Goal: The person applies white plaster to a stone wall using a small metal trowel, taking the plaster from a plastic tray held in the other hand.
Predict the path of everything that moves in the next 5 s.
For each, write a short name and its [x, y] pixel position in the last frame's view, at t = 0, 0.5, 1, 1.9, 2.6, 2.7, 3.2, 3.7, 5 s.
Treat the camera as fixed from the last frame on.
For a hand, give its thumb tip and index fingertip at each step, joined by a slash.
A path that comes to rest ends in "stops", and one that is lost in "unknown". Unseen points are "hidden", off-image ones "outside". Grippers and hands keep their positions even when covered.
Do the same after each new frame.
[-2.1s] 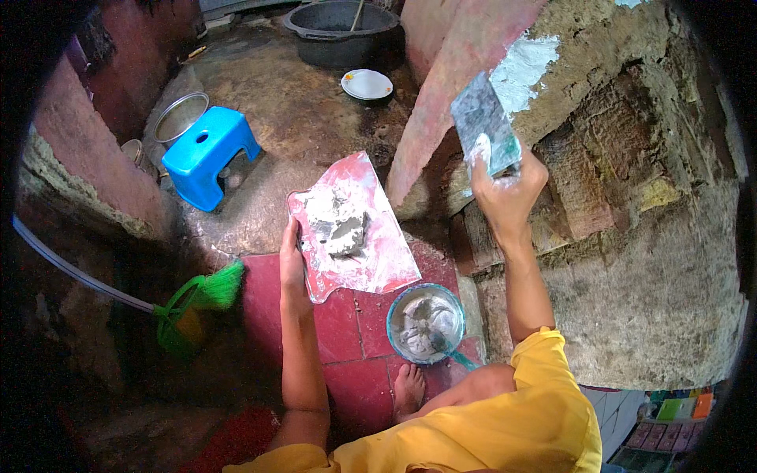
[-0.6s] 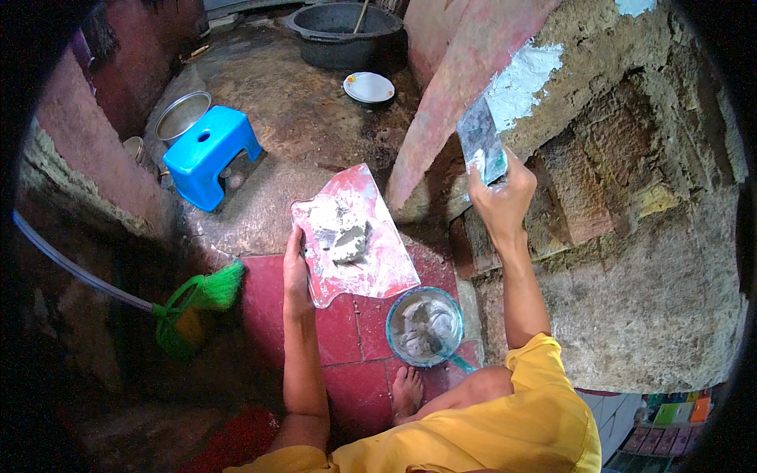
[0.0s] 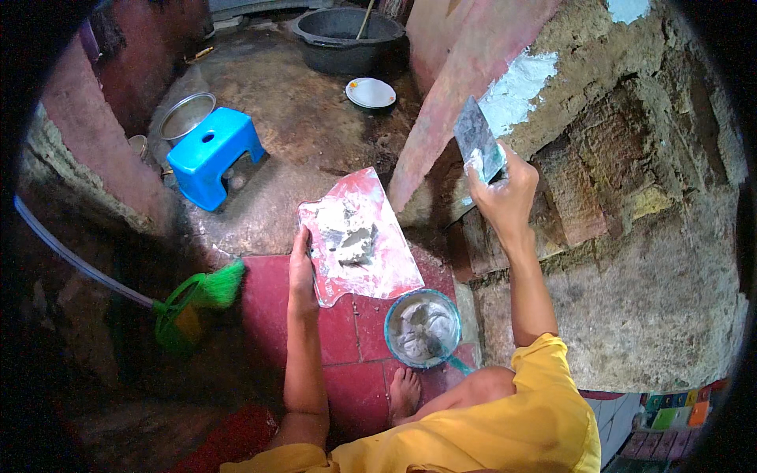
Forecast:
small metal trowel: [478, 140] [499, 133] [519, 136] [492, 123] [469, 100] [474, 94] [474, 90] [471, 130] [502, 106]
left hand: [303, 227]/[323, 218] [303, 229]/[325, 219] [303, 227]/[323, 220] [305, 231]/[327, 221] [315, 231]/[343, 222] stops
right hand: [473, 165]/[486, 152] [504, 155]/[511, 137] [537, 156]/[546, 142] [506, 118]/[514, 93] [477, 78]/[461, 40] [480, 72]/[464, 34] [479, 66]/[467, 31] [510, 135]/[495, 96] [530, 105]/[537, 83]

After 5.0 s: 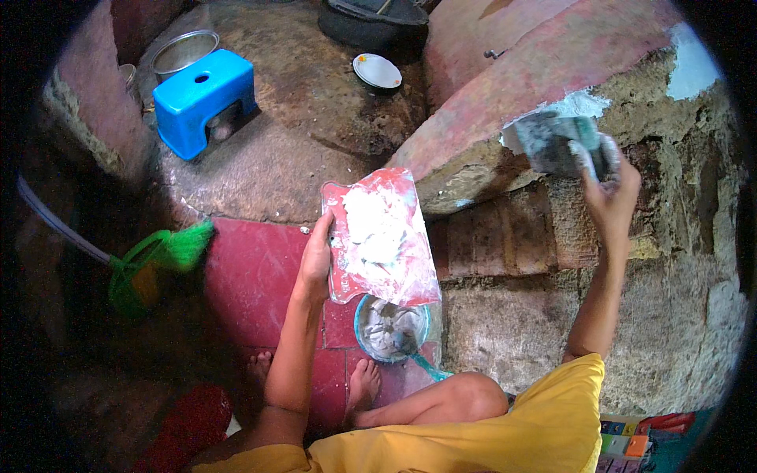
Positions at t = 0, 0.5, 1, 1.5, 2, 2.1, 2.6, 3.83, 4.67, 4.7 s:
small metal trowel: [558, 142] [593, 133] [596, 135] [590, 141] [580, 141] [589, 144] [573, 142] stops
right hand: [584, 152]/[595, 135] [615, 145]/[626, 131] [619, 145]/[628, 133] [612, 160]/[624, 144] [606, 159]/[615, 143] [612, 162]/[622, 147] [599, 150]/[607, 137] [602, 154]/[611, 138] [591, 161]/[605, 144] [596, 161]/[610, 145]

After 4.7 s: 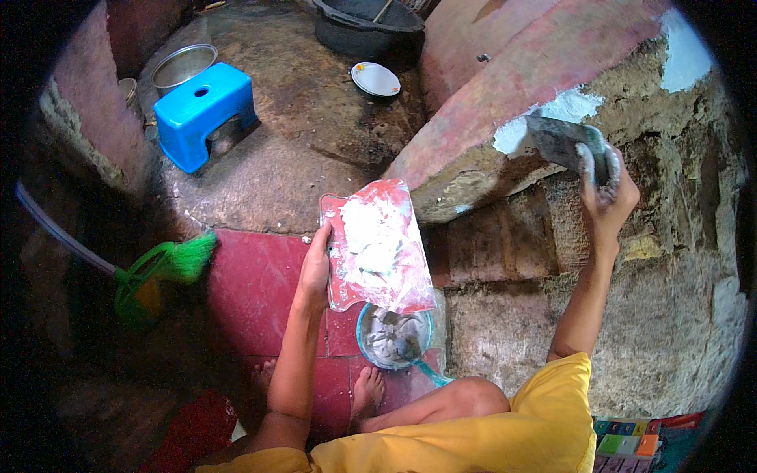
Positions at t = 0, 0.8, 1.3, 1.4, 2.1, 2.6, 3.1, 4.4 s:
small metal trowel: [565, 143] [561, 143] [547, 148] [548, 148] [515, 137] [563, 117] [514, 137] [576, 133]
right hand: [589, 160]/[603, 143] [588, 161]/[599, 146] [566, 161]/[581, 143] [569, 158]/[584, 142] [527, 135]/[533, 86] [581, 102]/[590, 63] [529, 129]/[536, 88] [599, 138]/[615, 121]

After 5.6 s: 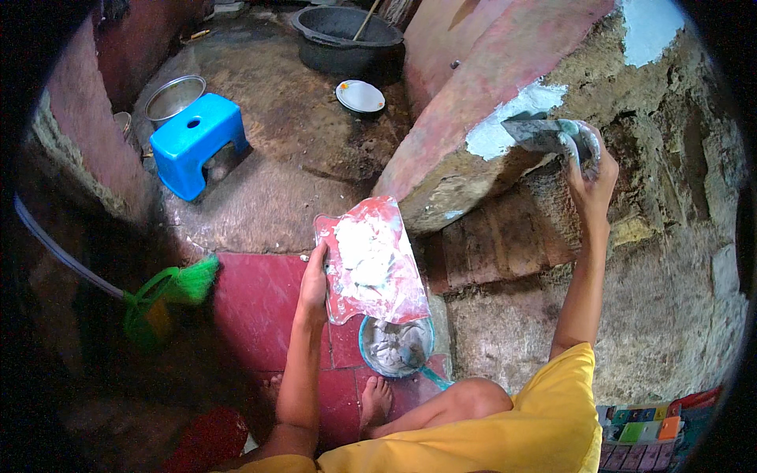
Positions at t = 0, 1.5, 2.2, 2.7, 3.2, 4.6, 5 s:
small metal trowel: [542, 135] [546, 92] [582, 89] [590, 115] [445, 214] [440, 249] [551, 192]
red plastic plaster tray: [370, 263] [374, 255] [381, 246] [377, 242] [337, 258] [327, 242] [358, 238]
left hand: [322, 242]/[346, 235] [325, 232]/[347, 227] [323, 216]/[345, 209] [314, 212]/[335, 203] [326, 198]/[336, 205] [291, 205]/[307, 207] [316, 197]/[335, 198]
right hand: [573, 146]/[579, 124] [586, 110]/[591, 84] [615, 105]/[624, 84] [618, 129]/[629, 109] [468, 203]/[467, 186] [459, 264]/[456, 228] [571, 227]/[592, 205]

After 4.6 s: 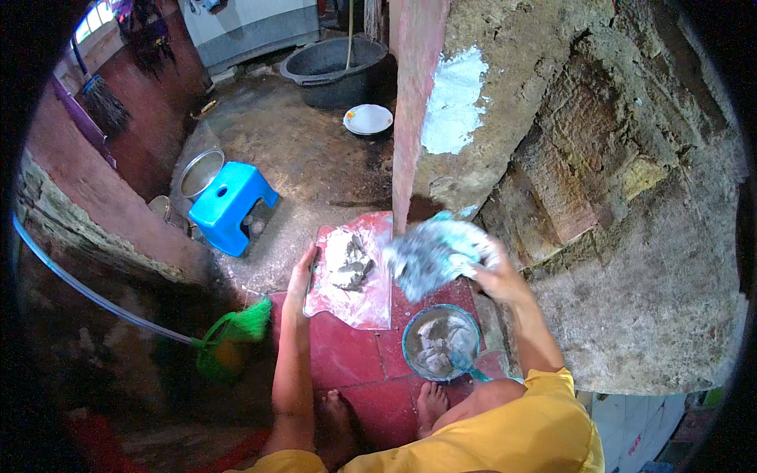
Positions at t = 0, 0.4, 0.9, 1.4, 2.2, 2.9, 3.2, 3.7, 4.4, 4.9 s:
small metal trowel: [435, 255] [527, 164] [499, 64] [487, 55] [445, 42] [486, 54] [470, 69] [443, 51] [388, 27] [481, 78]
red plastic plaster tray: [352, 271] [374, 261] [382, 271] [380, 271] [383, 271] [382, 272] [382, 272] [385, 272] [386, 272] [387, 266]
left hand: [313, 245]/[328, 244] [328, 234]/[346, 231] [335, 239]/[359, 236] [335, 240]/[359, 239] [338, 239]/[363, 239] [339, 239]/[362, 240] [338, 240]/[362, 240] [341, 238]/[365, 238] [343, 239]/[367, 240] [339, 237]/[363, 234]
right hand: [456, 266]/[448, 231] [561, 194]/[576, 161] [544, 62]/[545, 31] [528, 51]/[521, 13] [482, 30]/outside [526, 45]/[526, 14] [508, 64]/[501, 33] [479, 34]/[473, 7] outside [525, 76]/[522, 71]

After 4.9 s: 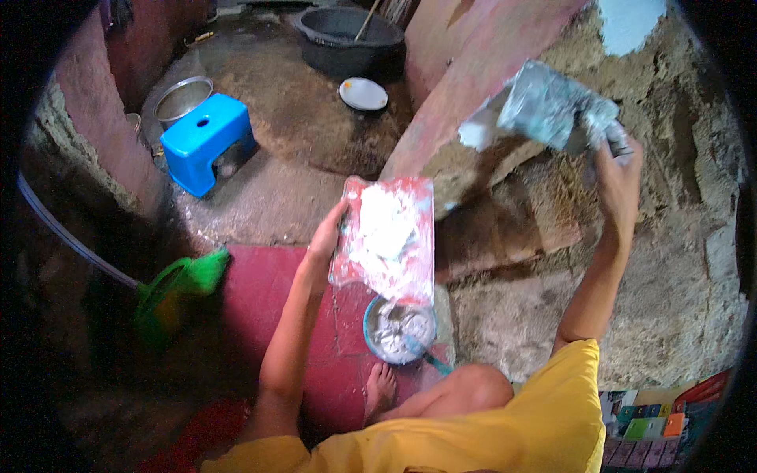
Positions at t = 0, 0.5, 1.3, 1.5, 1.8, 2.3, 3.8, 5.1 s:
small metal trowel: [555, 109] [443, 222] [575, 120] [565, 104] [563, 100] [548, 104] [452, 249] [411, 278]
red plastic plaster tray: [386, 238] [376, 237] [369, 226] [365, 227] [365, 228] [367, 229] [378, 234] [348, 261]
left hand: [344, 199]/[365, 201] [323, 203]/[351, 190] [318, 191]/[339, 188] [314, 192]/[333, 188] [317, 194]/[339, 193] [320, 194]/[340, 193] [333, 196]/[356, 196] [338, 206]/[349, 219]
right hand: [591, 125]/[582, 117] [459, 220]/[450, 217] [574, 138]/[594, 143] [561, 119]/[582, 123] [561, 113]/[580, 115] [543, 119]/[568, 110] [474, 271]/[465, 256] [428, 258]/[417, 239]

